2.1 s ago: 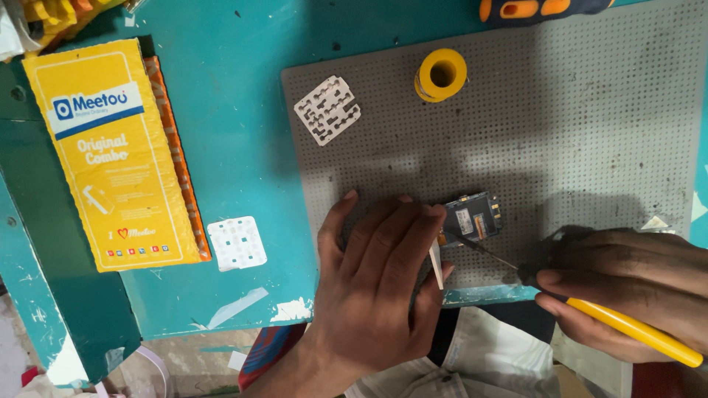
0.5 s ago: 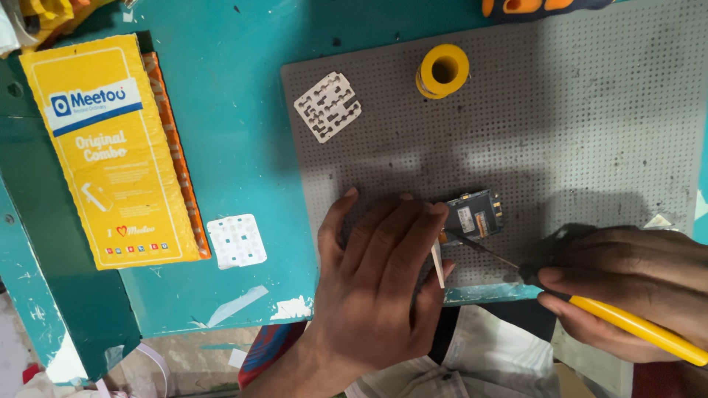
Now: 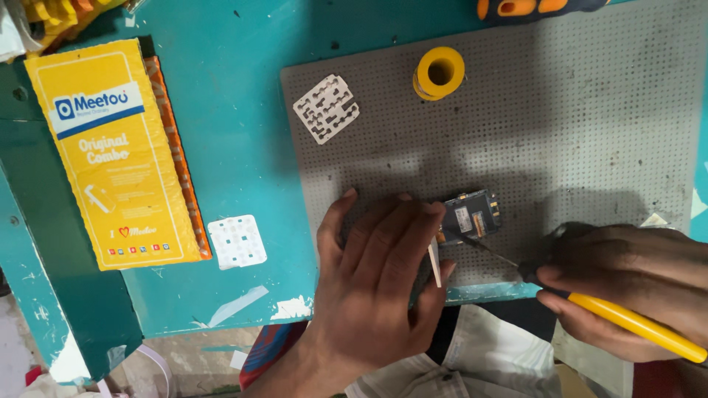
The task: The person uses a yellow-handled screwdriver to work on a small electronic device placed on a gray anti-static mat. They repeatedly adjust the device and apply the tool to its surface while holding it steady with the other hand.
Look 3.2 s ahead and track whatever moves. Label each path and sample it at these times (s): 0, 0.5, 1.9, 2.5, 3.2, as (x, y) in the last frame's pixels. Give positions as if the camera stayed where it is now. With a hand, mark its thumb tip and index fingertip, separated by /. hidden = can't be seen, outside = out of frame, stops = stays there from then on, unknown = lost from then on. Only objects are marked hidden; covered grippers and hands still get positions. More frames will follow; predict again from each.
yellow-handled soldering iron: (581, 301) (612, 278) (600, 268) (599, 263) (660, 241)
phone circuit board with screen: (448, 221) (451, 232) (464, 237) (458, 234) (468, 230)
left hand: (443, 269)/(431, 211) (439, 269)/(437, 223) (456, 258)/(440, 221) (460, 254)/(446, 215) (472, 258)/(455, 207)
right hand: (542, 295)/(548, 270) (575, 274)/(591, 245) (562, 271)/(572, 241) (559, 266)/(576, 233) (605, 237)/(640, 210)

